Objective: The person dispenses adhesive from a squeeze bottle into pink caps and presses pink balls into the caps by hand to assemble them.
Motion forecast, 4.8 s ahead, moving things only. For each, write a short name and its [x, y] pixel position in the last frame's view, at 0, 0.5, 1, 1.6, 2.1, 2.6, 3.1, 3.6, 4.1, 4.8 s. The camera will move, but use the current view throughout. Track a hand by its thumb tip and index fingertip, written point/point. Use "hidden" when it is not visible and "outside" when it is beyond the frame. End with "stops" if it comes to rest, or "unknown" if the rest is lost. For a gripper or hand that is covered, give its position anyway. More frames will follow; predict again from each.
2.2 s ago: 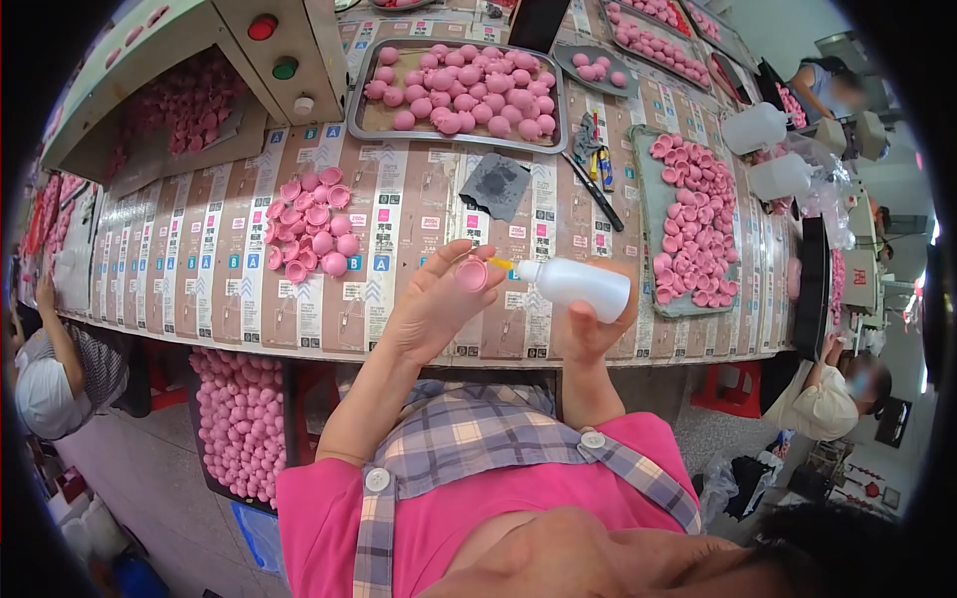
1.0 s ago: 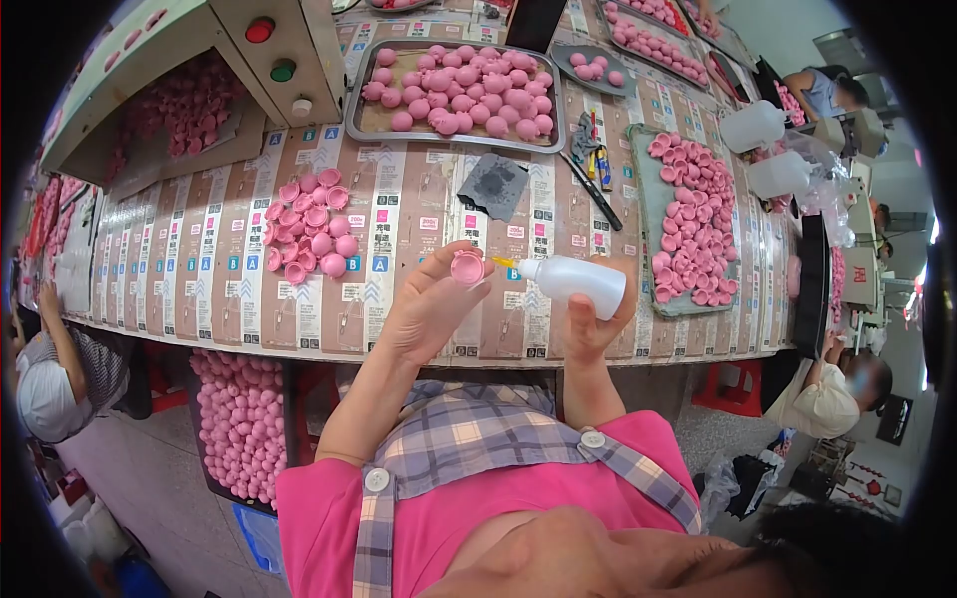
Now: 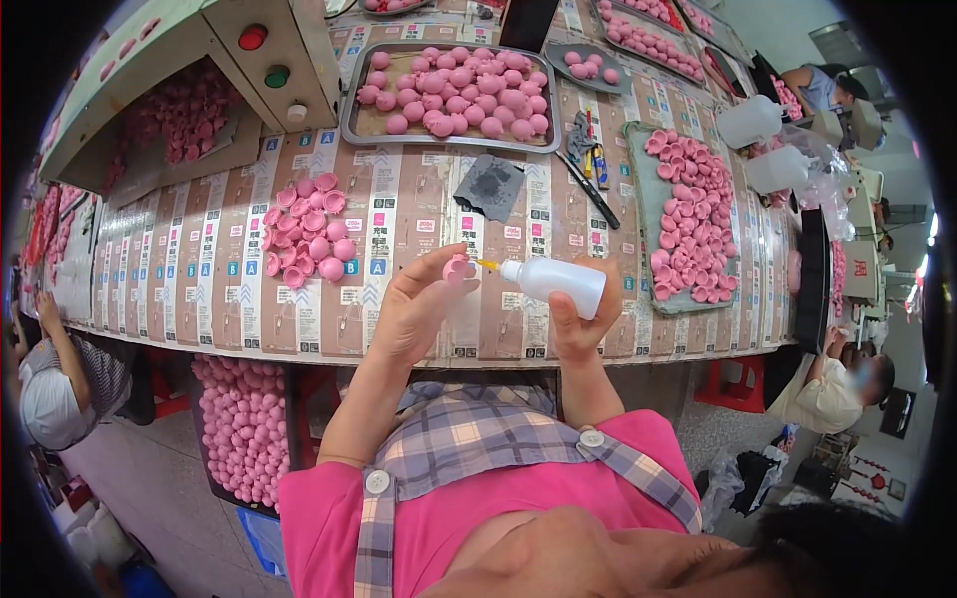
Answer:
white squeeze bottle with yellow nozzle: [558, 283] [573, 217] [534, 216] [546, 212] stops
pink hollow cap: [458, 271] [431, 260] [429, 247] [453, 262] [460, 261] [452, 269] [477, 281] [478, 292] [479, 306] [490, 298]
pink ball piece: hidden hidden hidden [679, 163] [570, 240] [506, 278] [491, 281] [487, 288] [485, 303] [495, 293]
left hand: [450, 281]/[458, 250] [413, 272]/[425, 230] [409, 248]/[430, 215] [432, 260]/[462, 236] [438, 268]/[459, 236] [438, 279]/[452, 249] [474, 300]/[474, 263] [488, 312]/[476, 273] [501, 332]/[483, 284] [490, 302]/[495, 278]
right hand: [543, 295]/[572, 267] [566, 227]/[580, 213] [530, 226]/[549, 213] [677, 168]/[678, 161] [574, 241]/[571, 231] [511, 292]/[515, 269] [493, 297]/[497, 266] [493, 302]/[489, 271] [489, 317]/[467, 296] [486, 306]/[477, 284]

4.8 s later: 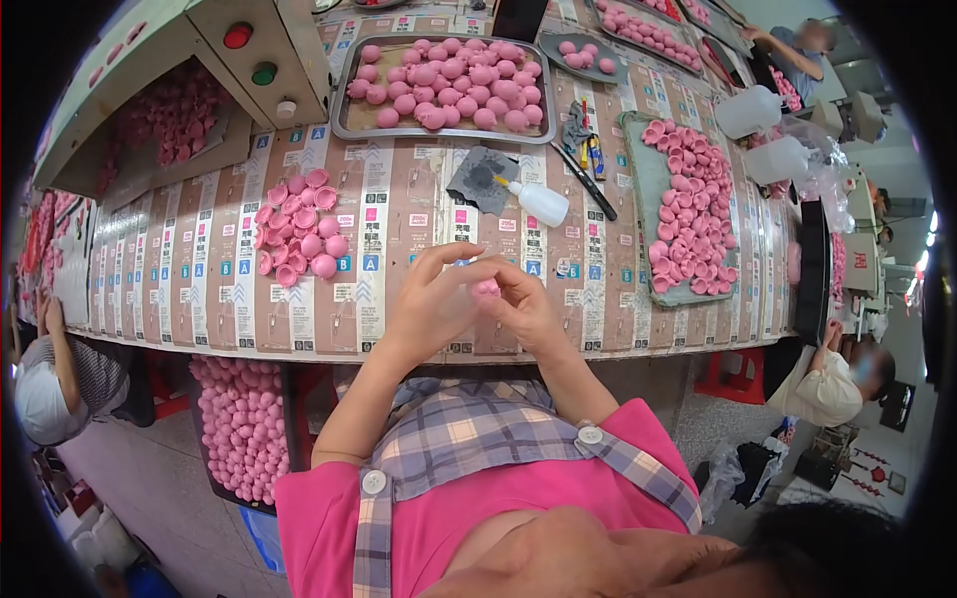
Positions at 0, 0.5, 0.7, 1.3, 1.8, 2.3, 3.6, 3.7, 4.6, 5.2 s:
white squeeze bottle with yellow nozzle: [541, 203] [541, 203] [541, 203] [541, 203] [541, 203] [536, 203] [484, 277] [493, 274] [566, 280] [535, 290]
pink hollow cap: [483, 293] [487, 297] [481, 286] [486, 293] [495, 124] hidden hidden hidden hidden hidden
pink ball piece: [489, 289] [494, 292] [487, 283] [492, 290] [500, 122] hidden hidden hidden hidden hidden
left hand: [484, 298]/[488, 273] [491, 303]/[496, 274] [484, 304]/[481, 267] [488, 303]/[489, 273] [430, 256]/[421, 227] [336, 278]/[321, 257] [455, 278]/[447, 255] [460, 288]/[451, 256] [436, 282]/[452, 247] [443, 281]/[458, 251]
right hand: [480, 302]/[470, 279] [503, 295]/[472, 280] [507, 284]/[460, 271] [508, 284]/[456, 276] [492, 131]/[500, 114] [544, 203]/[557, 185] [479, 296]/[482, 266] [491, 290]/[487, 263] [562, 305]/[583, 261] [520, 307]/[555, 262]

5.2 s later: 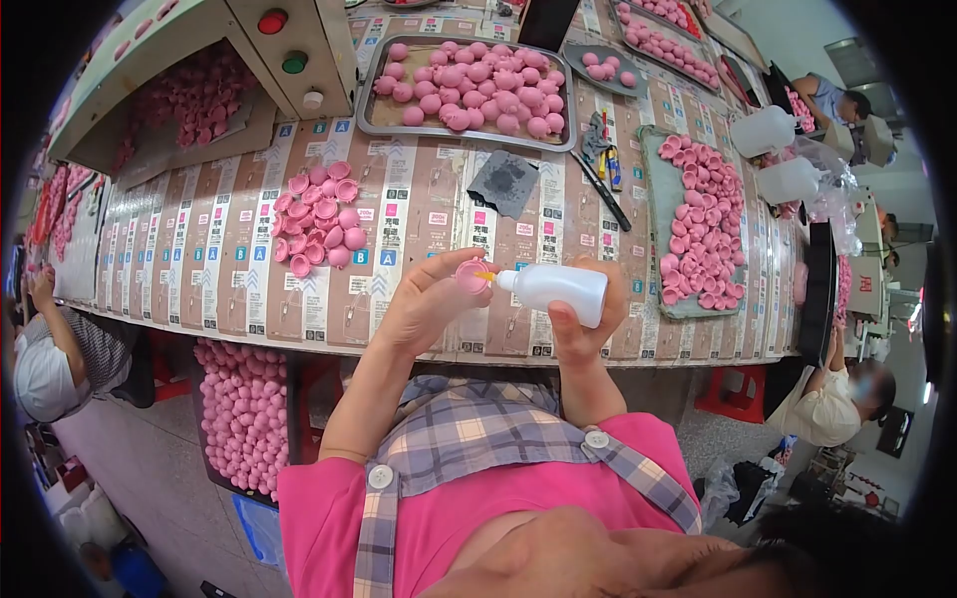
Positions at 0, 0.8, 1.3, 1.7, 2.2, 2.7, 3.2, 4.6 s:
white squeeze bottle with yellow nozzle: [558, 290] [565, 284] [594, 275] [577, 280] [572, 279] [605, 237] [564, 222] [565, 217]
pink hollow cap: [474, 277] [472, 271] [470, 268] [470, 269] [469, 271] [443, 257] [387, 233] [485, 265]
right hand: [540, 307]/[575, 266] [549, 294]/[581, 265] [586, 293]/[603, 264] [574, 294]/[590, 268] [559, 289]/[586, 265] [598, 247]/[612, 235] [555, 229]/[575, 216] [529, 290]/[535, 268]

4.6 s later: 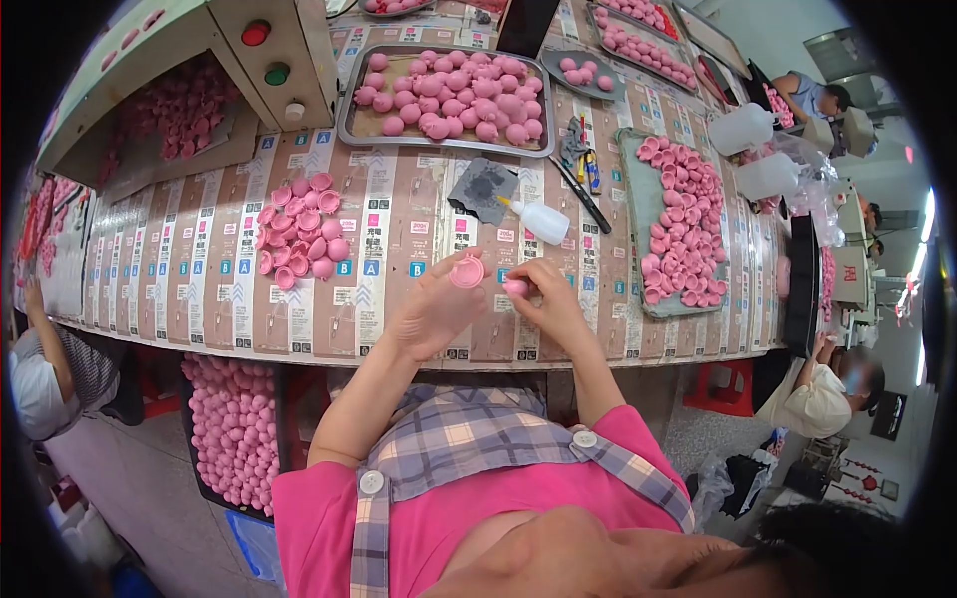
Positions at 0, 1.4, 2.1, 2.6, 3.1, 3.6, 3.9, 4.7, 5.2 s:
pink hollow cap: [467, 272] [482, 288] [484, 297] [484, 307] [486, 295] [489, 299] [492, 297] [483, 295] [509, 119]
pink ball piece: [514, 287] [493, 287] [493, 293] [490, 305] [492, 291] [495, 297] [498, 292] [488, 292] [514, 117]
left hand: [447, 276]/[474, 246] [479, 309]/[477, 268] [489, 317]/[482, 278] [498, 333]/[487, 284] [483, 307]/[487, 276] [485, 311]/[494, 283] [487, 308]/[492, 278] [484, 307]/[486, 278] [372, 244]/[364, 222]
right hand: [511, 295]/[516, 273] [496, 306]/[497, 271] [499, 309]/[496, 279] [497, 316]/[478, 292] [485, 310]/[475, 282] [483, 313]/[479, 283] [500, 300]/[476, 282] [505, 287]/[464, 277] [500, 130]/[506, 117]

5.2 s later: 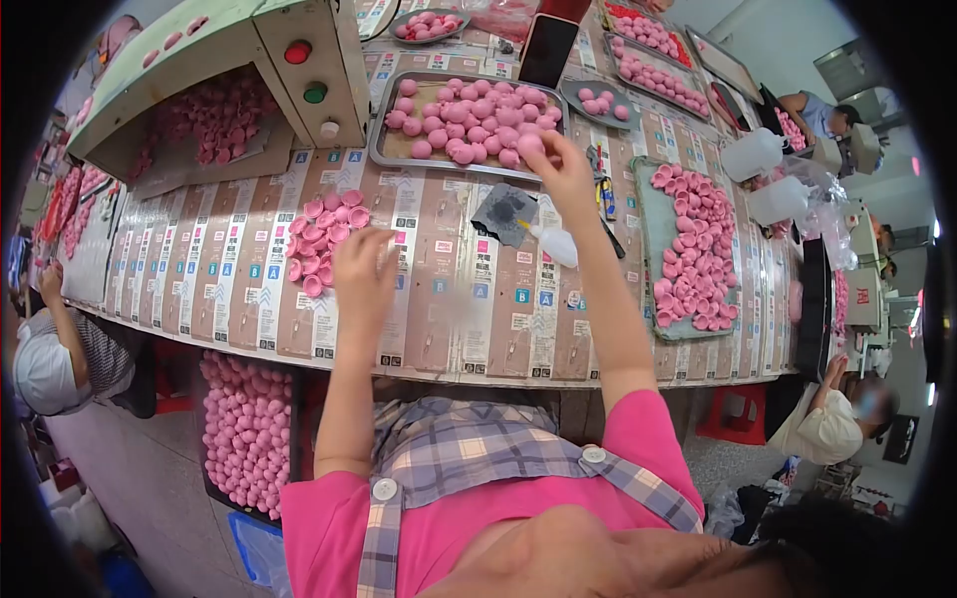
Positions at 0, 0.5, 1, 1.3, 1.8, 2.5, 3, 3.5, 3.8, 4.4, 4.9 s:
white squeeze bottle with yellow nozzle: [556, 245] [556, 245] [557, 243] [552, 267] [508, 281] [573, 278] [574, 304] [558, 305] [587, 298] [564, 298] [591, 292]
pink hollow cap: [370, 239] [373, 238] [375, 238] [455, 253] [467, 265] [482, 280] stops
left hand: [400, 258]/[393, 237] [361, 250]/[351, 236] [377, 241]/[372, 223] [441, 249]/[453, 228] [469, 276]/[479, 264] [479, 295]/[484, 262] [468, 289]/[485, 264] unknown
right hand: [521, 156]/[527, 145] [564, 201]/[574, 186] [549, 252]/[566, 238] [547, 277]/[548, 250] [498, 294]/[506, 271] [585, 291]/[575, 261] [563, 327]/[589, 291] [545, 320]/[572, 290] [579, 316]/[598, 286] [551, 311]/[578, 286] [585, 303]/[601, 281]

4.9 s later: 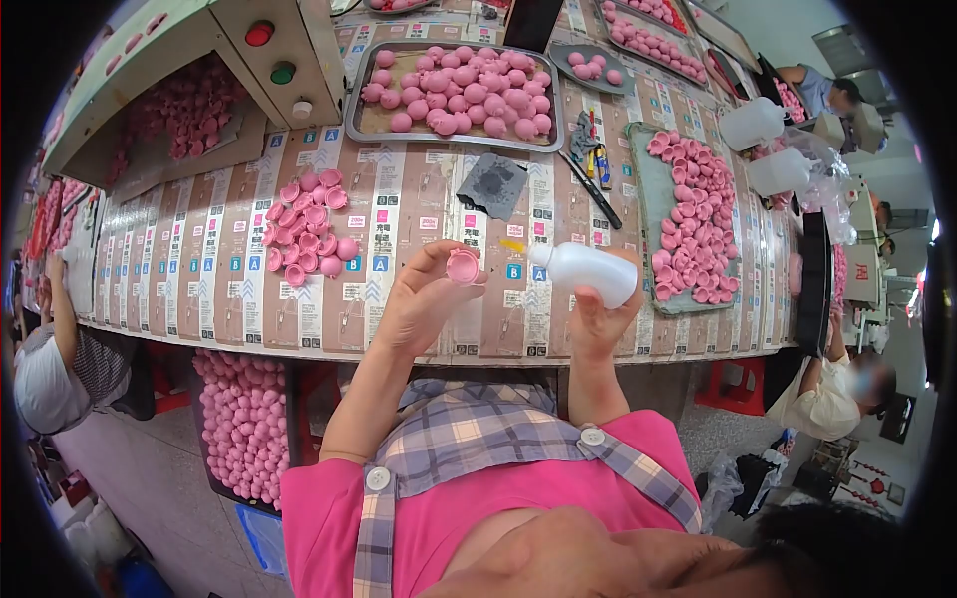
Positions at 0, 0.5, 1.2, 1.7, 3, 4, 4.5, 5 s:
white squeeze bottle with yellow nozzle: [588, 274] [570, 284] [567, 278] [567, 223] [555, 221] stops
pink hollow cap: [462, 266] [464, 268] [464, 265] [425, 246] [475, 254] [476, 274] [487, 280] [489, 283]
pink ball piece: hidden hidden hidden hidden [548, 258] [527, 271] [499, 279] [501, 281]
left hand: [451, 276]/[461, 243] [451, 275]/[464, 246] [457, 281]/[462, 244] [424, 265]/[419, 246] [449, 254]/[481, 235] [469, 287]/[472, 254] [484, 301]/[483, 264] [487, 302]/[485, 267]
right hand: [581, 286]/[599, 260] [554, 295]/[581, 270] [551, 289]/[579, 264] [557, 231]/[573, 223] [555, 256]/[560, 243] [527, 287]/[534, 263] [501, 297]/[503, 266] [504, 297]/[505, 266]

